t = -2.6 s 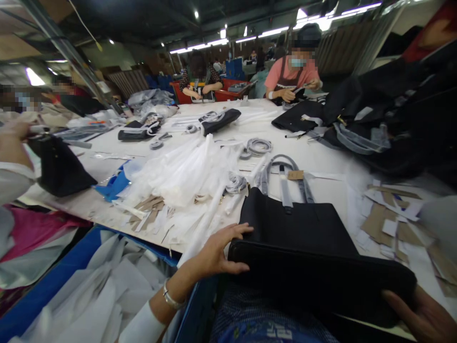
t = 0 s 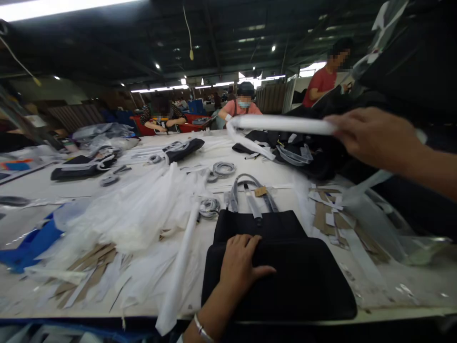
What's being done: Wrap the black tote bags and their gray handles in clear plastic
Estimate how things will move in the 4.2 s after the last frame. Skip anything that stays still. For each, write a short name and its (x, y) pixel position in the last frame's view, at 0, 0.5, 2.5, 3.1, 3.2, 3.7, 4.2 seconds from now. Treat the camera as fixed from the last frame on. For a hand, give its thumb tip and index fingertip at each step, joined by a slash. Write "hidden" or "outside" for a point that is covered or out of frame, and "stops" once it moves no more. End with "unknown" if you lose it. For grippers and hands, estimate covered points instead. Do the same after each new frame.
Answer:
black tote bag with gray handles: (273, 262) (280, 269) (277, 271) (269, 262) (267, 261) (267, 268) (270, 266)
white foam roll: (282, 125) hidden (263, 239) hidden hidden hidden hidden
left hand: (277, 275)/(262, 240) (283, 288)/(269, 255) (214, 267)/(201, 249) (214, 268)/(205, 253) (214, 268)/(204, 253) (214, 266)/(209, 247) (267, 265)/(274, 244)
right hand: (334, 137)/(325, 124) (286, 264)/(279, 265) (316, 259)/(314, 237) (301, 256)/(292, 235) (290, 259)/(280, 238) (268, 247)/(276, 247) (276, 248)/(271, 241)

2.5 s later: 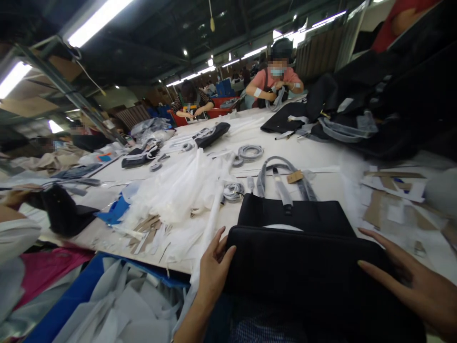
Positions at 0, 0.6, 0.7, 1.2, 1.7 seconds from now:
black tote bag with gray handles: (303, 262) (293, 251) (291, 250) (291, 257) (295, 255)
left hand: (234, 246)/(224, 228) (235, 246)/(227, 232) (235, 247)/(227, 232) (235, 244)/(231, 227) (292, 254)/(301, 233)
right hand: (361, 259)/(363, 233) (337, 252)/(327, 227) (320, 253)/(310, 229) (294, 236)/(305, 237) (303, 238)/(298, 230)

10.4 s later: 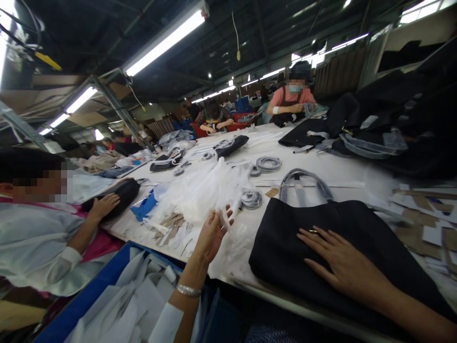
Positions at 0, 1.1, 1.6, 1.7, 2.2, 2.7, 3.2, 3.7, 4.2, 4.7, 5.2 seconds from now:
long clear plastic strip: hidden hidden hidden (222, 228) (222, 233) (221, 228) (306, 236) (324, 247) (318, 247) (313, 247) (310, 245)
left hand: (219, 213)/(224, 209) (233, 244)/(239, 257) (217, 212)/(216, 209) (227, 222)/(230, 225) (247, 228)/(244, 232) (209, 216)/(211, 214) (321, 243)/(331, 232) (357, 278)/(371, 259) (364, 289)/(372, 261) (361, 287)/(370, 262) (366, 288)/(372, 262)
right hand: (307, 262)/(296, 235) (308, 264)/(298, 236) (308, 265)/(299, 236) (308, 265)/(298, 236) (307, 265)/(299, 236) (308, 265)/(298, 237) (314, 265)/(301, 238) (421, 311)/(393, 291) outside/(442, 285) (456, 279)/(449, 286) (432, 263)/(449, 298)

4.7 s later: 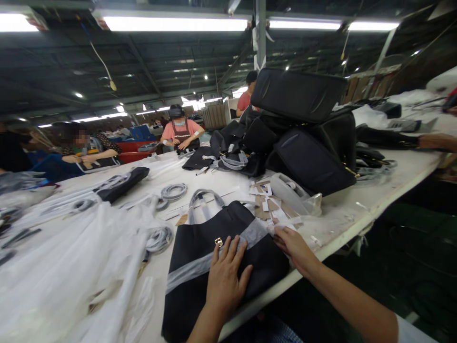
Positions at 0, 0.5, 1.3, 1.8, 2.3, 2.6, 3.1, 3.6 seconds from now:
short clear plastic strip: (277, 229) (276, 227) (298, 201) (297, 196) (302, 201) (294, 191) (262, 201) (250, 225)
left hand: (248, 266)/(247, 242) (249, 265)/(247, 242) (246, 263)/(246, 241) (245, 264)/(247, 242) (246, 263)/(247, 241) (248, 264)/(247, 242) (250, 267)/(247, 242) (255, 265)/(258, 242)
right hand: (272, 228)/(272, 233) (265, 224)/(275, 239) (299, 199)/(299, 199) (290, 195)/(291, 198) (307, 189)/(303, 191) (285, 204)/(281, 205) (258, 211)/(254, 209) (251, 220)/(246, 216)

